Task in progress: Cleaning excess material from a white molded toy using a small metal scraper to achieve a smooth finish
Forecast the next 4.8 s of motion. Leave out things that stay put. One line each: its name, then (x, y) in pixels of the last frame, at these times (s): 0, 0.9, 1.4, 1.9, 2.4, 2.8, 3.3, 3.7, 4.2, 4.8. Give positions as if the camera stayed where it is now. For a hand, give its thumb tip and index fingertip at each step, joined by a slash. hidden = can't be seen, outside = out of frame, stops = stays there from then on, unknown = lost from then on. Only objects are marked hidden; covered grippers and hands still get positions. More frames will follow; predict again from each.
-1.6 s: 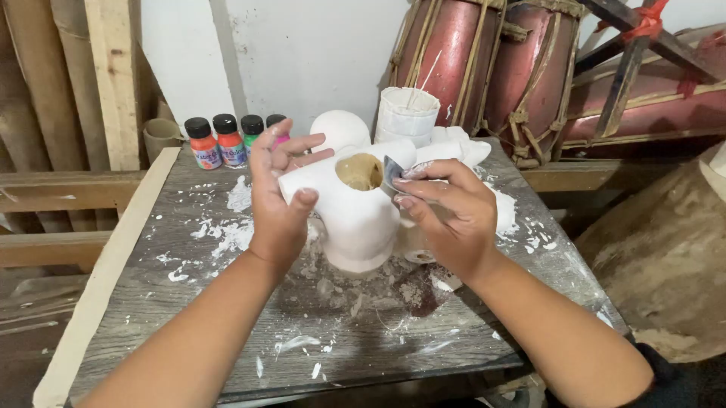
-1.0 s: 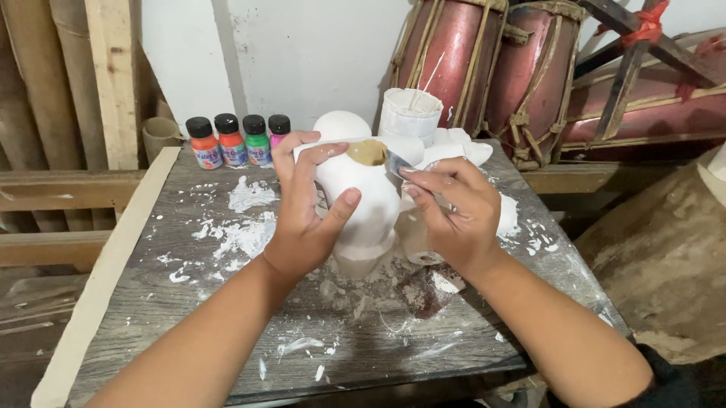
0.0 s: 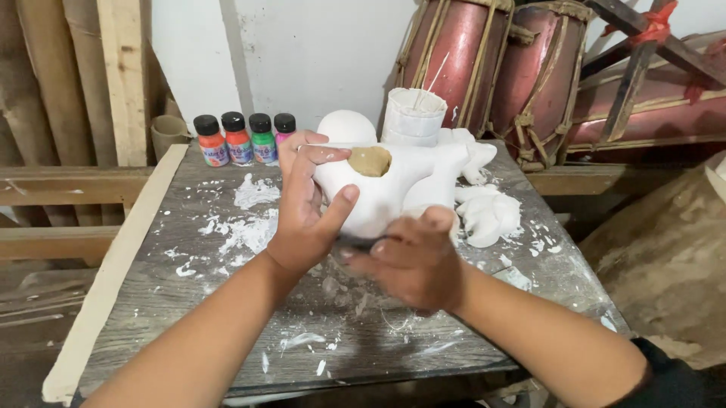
small gray scraper: (358, 244) (380, 222) (362, 242) (392, 208) (354, 251) (369, 234) (372, 235) (403, 181) (382, 220) (380, 214)
right hand: (352, 261)/(359, 264) (376, 243)/(377, 247) (352, 250)/(366, 252) (391, 227)/(388, 227) (349, 259)/(354, 268) (370, 244)/(368, 252) (380, 259)/(360, 253) (420, 201)/(404, 197) (387, 245)/(381, 241) (381, 237)/(380, 235)

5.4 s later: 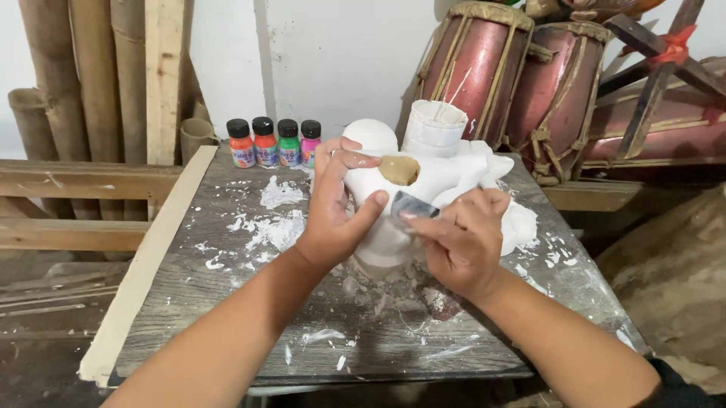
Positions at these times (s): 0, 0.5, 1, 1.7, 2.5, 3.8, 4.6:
small gray scraper: (412, 207) (422, 200) (425, 185) (437, 166) (399, 224) (386, 238) (423, 179)
left hand: (385, 195)/(375, 164) (387, 198)/(376, 167) (390, 198)/(377, 166) (387, 197)/(375, 166) (386, 197)/(373, 163) (390, 197)/(363, 159) (379, 184)/(354, 152)
right hand: (415, 223)/(409, 226) (428, 223)/(418, 218) (442, 208)/(423, 203) (441, 185)/(437, 181) (408, 238)/(392, 243) (394, 252)/(380, 250) (426, 194)/(419, 192)

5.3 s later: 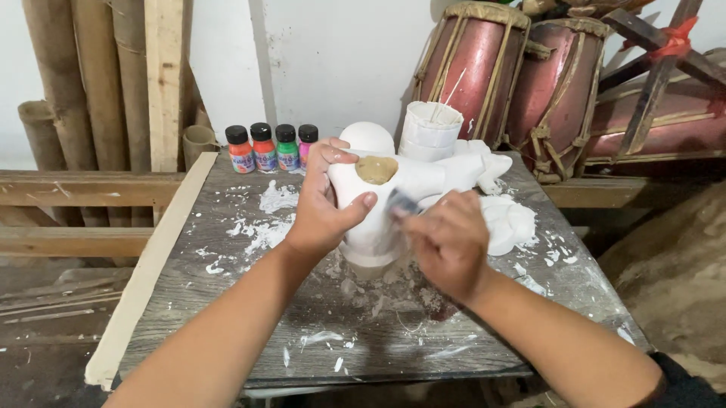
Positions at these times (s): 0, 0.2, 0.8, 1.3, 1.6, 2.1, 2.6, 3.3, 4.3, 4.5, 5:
small gray scraper: (402, 204) (402, 197) (389, 219) (416, 183) (408, 188) (372, 245) (396, 210) (385, 233) (364, 245) (383, 225) (372, 232)
right hand: (405, 225)/(398, 229) (414, 214)/(399, 217) (390, 235)/(382, 237) (432, 202)/(413, 206) (419, 200)/(410, 202) (376, 257)/(368, 255) (404, 229)/(394, 228) (390, 248)/(376, 248) (379, 250)/(369, 255) (391, 239)/(379, 239) (380, 243)/(375, 246)

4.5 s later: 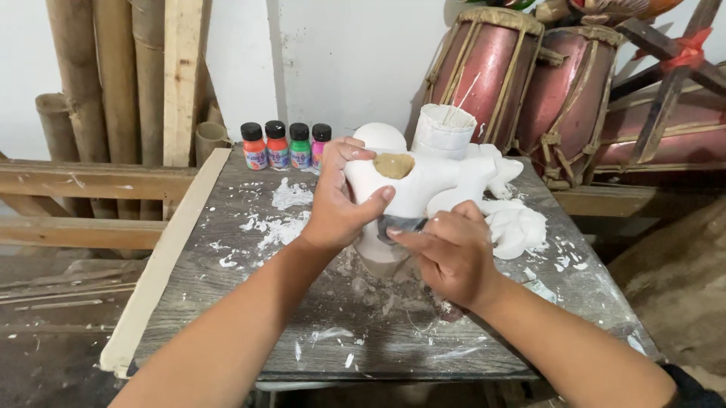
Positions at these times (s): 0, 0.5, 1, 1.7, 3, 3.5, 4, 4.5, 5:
small gray scraper: (398, 226) (386, 232) (380, 248) (382, 246) (400, 224) (397, 228) (379, 248) (400, 227) (399, 223)
right hand: (406, 240)/(393, 239) (394, 243)/(389, 246) (388, 256)/(386, 260) (396, 252)/(389, 258) (413, 235)/(397, 236) (398, 249)/(394, 246) (389, 257)/(382, 260) (403, 245)/(396, 242) (404, 242)/(397, 237)

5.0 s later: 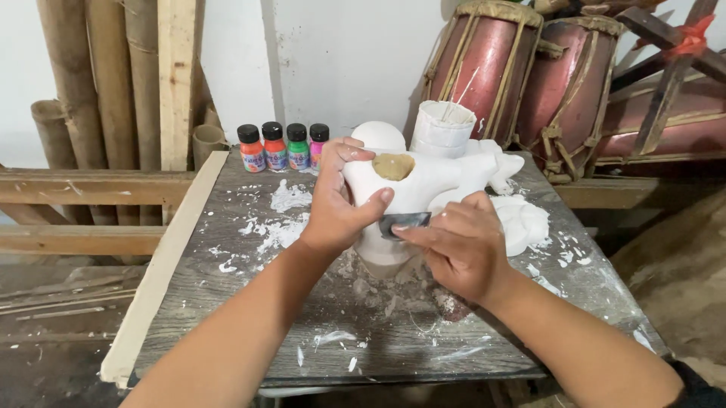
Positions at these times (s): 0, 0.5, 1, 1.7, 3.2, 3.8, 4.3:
small gray scraper: (402, 223) (391, 237) (391, 237) (393, 239) (402, 227) (405, 226) (385, 246)
right hand: (407, 242)/(400, 237) (397, 253)/(391, 251) (404, 249)/(395, 251) (403, 256)/(392, 257) (408, 242)/(397, 242) (411, 240)/(402, 237) (397, 252)/(385, 255)

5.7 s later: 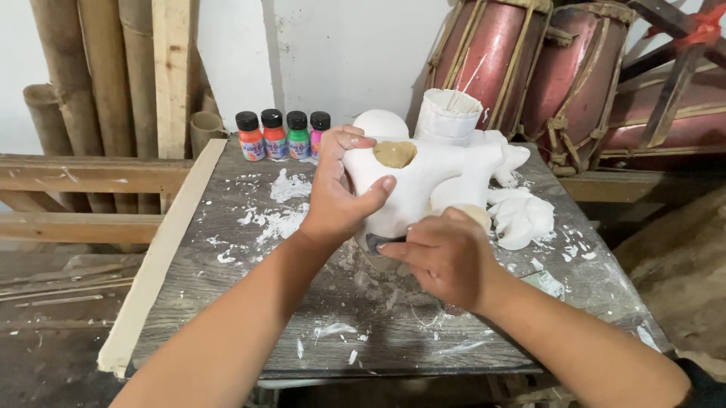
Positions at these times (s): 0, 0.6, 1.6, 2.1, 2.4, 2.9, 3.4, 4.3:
small gray scraper: (382, 241) (382, 241) (407, 214) (468, 163) (489, 156) (492, 158) (455, 168) (393, 210)
left hand: (392, 181)/(368, 146) (391, 181)/(368, 146) (393, 181)/(369, 145) (379, 170)/(367, 143) (392, 195)/(376, 149) (415, 211)/(383, 144) (397, 187)/(379, 160) (380, 175)/(364, 164)
right hand: (395, 246)/(388, 251) (394, 248)/(385, 251) (414, 226)/(405, 227) (475, 177)/(468, 173) (503, 153)/(495, 146) (505, 150)/(502, 146) (462, 189)/(455, 190) (405, 221)/(400, 227)

